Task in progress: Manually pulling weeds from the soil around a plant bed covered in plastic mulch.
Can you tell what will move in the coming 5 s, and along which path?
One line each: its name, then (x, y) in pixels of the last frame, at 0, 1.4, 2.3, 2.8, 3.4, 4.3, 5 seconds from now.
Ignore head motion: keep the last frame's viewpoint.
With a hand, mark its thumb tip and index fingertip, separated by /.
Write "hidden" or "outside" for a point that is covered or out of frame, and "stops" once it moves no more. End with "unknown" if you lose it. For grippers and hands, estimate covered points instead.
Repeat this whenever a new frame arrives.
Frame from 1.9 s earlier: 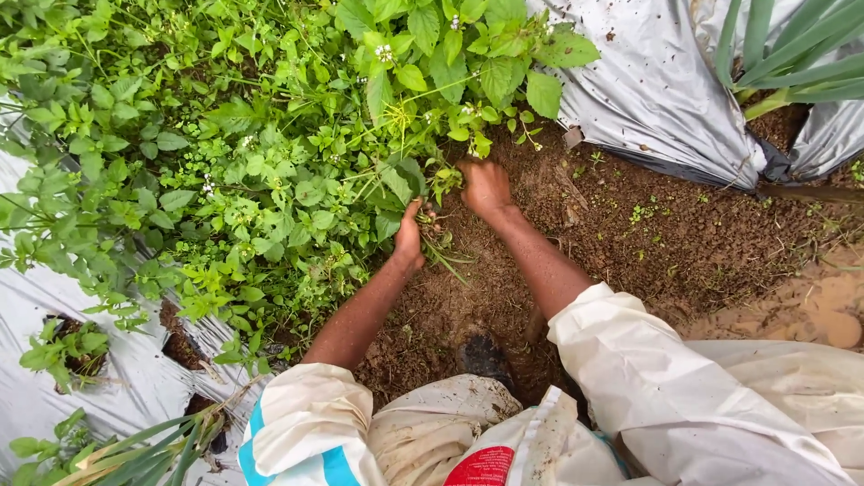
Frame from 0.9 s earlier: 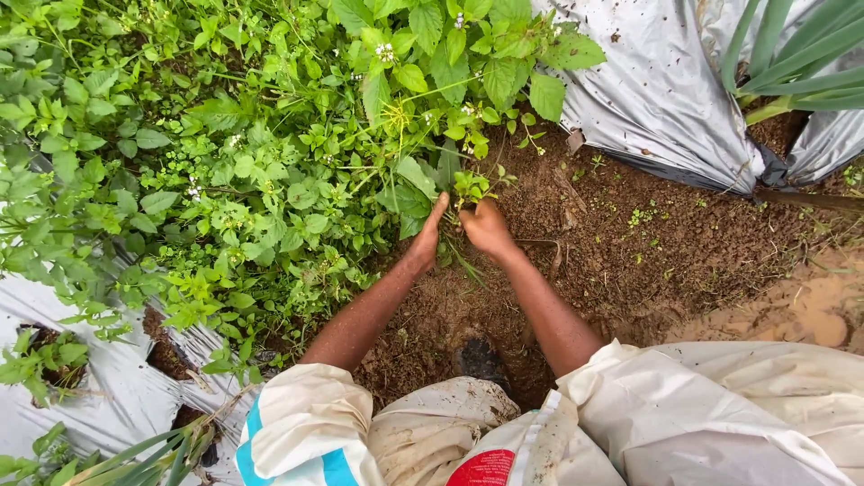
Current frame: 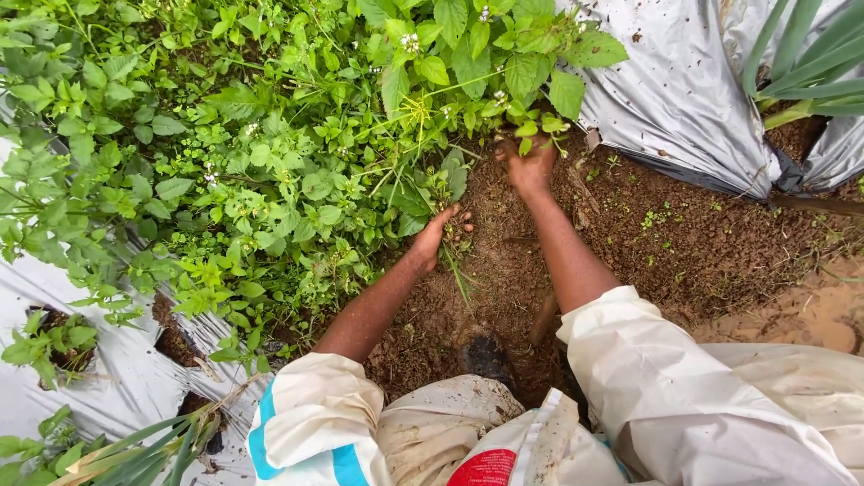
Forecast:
right hand: (501, 139)/(502, 136) (490, 149)/(496, 142) (495, 137)/(497, 125) (493, 135)/(496, 126) (491, 147)/(493, 141) (489, 136)/(487, 123) (500, 139)/(498, 123)

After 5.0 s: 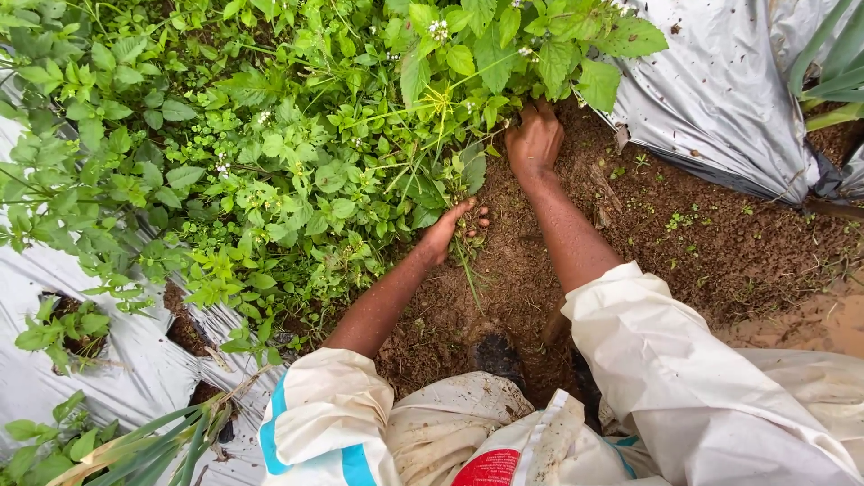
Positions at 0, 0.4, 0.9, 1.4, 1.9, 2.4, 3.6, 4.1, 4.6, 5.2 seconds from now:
long-stemmed grassy weed: (441, 101) (441, 101) (441, 101) (441, 101) (441, 101) (440, 134) (465, 85) (527, 180) (471, 171) (459, 167)
right hand: (521, 130)/(520, 112) (528, 148)/(518, 146) (512, 155)/(501, 149) (511, 130)/(505, 115) (500, 122)/(509, 96) (530, 176)/(524, 170) (493, 139)/(499, 128) (516, 189)/(523, 175) (476, 222)/(490, 215) (482, 217)/(477, 209)

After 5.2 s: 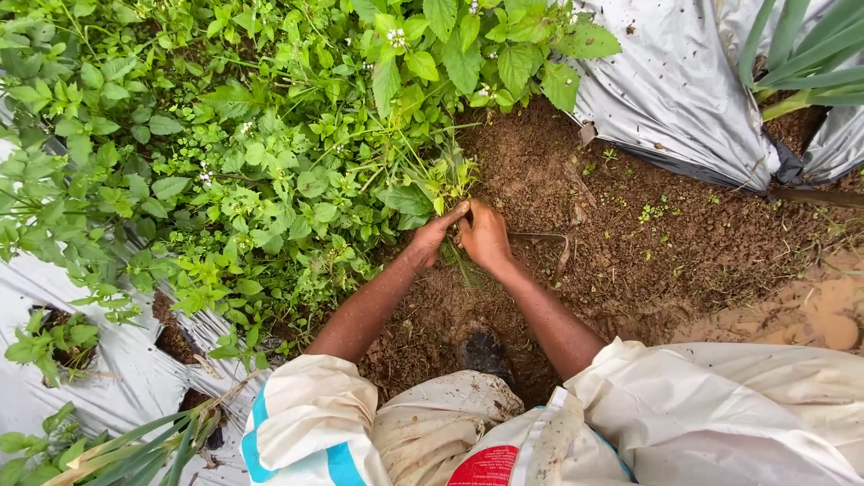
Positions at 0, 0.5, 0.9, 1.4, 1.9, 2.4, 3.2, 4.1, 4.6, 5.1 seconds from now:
bunch of green weeds: (436, 192) (452, 204) (436, 196) stops
large broadleaf weed: (551, 49) (551, 49) (551, 49) (551, 49) (551, 49) (543, 57) (543, 55) (529, 59) (529, 161) (529, 112)
left hand: (464, 210)/(463, 210) (472, 222)/(468, 227) (449, 216)/(453, 221) (457, 214)/(456, 220) (458, 217)/(459, 224) (456, 216)/(457, 221) (457, 216)/(460, 216) (455, 218)/(456, 221) stops
right hand: (467, 222)/(461, 215) (522, 135)/(527, 120) (493, 138)/(492, 136) (501, 121)/(504, 108) (509, 185)/(497, 173) (514, 116)/(525, 105) (503, 96)/(505, 90) (515, 116)/(517, 110) (496, 149)/(487, 148) (508, 148)/(516, 136)

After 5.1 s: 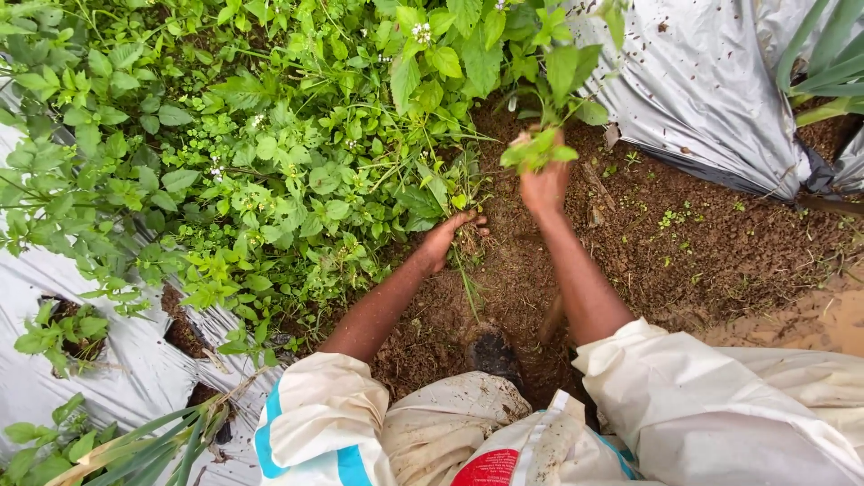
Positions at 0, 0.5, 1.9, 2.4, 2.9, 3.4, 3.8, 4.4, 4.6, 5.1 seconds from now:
bunch of green weeds: (450, 193) (451, 193) (446, 198) (447, 190) (468, 195) (449, 204) (449, 207) (451, 214) (462, 214) (442, 232)
large broadleaf weed: (553, 108) (526, 114) (566, 114) (524, 148) (522, 149) (486, 167) (466, 182) hidden hidden hidden
left hand: (462, 215)/(464, 218) (464, 216)/(467, 218) (458, 216)/(467, 222) (468, 206)/(465, 210) (491, 225)/(496, 222) (461, 221)/(460, 213) (449, 239)/(439, 248) (419, 242)/(438, 237) (436, 257)/(460, 261) (454, 247)/(455, 243)
right hand: (526, 144)/(535, 131) (497, 125)/(524, 108) (528, 168)/(516, 169) (522, 186)/(520, 188) (500, 183)/(524, 217) (490, 209)/(495, 222) (476, 255)/(478, 267) (499, 180)/(500, 171) (485, 186)/(486, 175) (489, 227)/(451, 228)

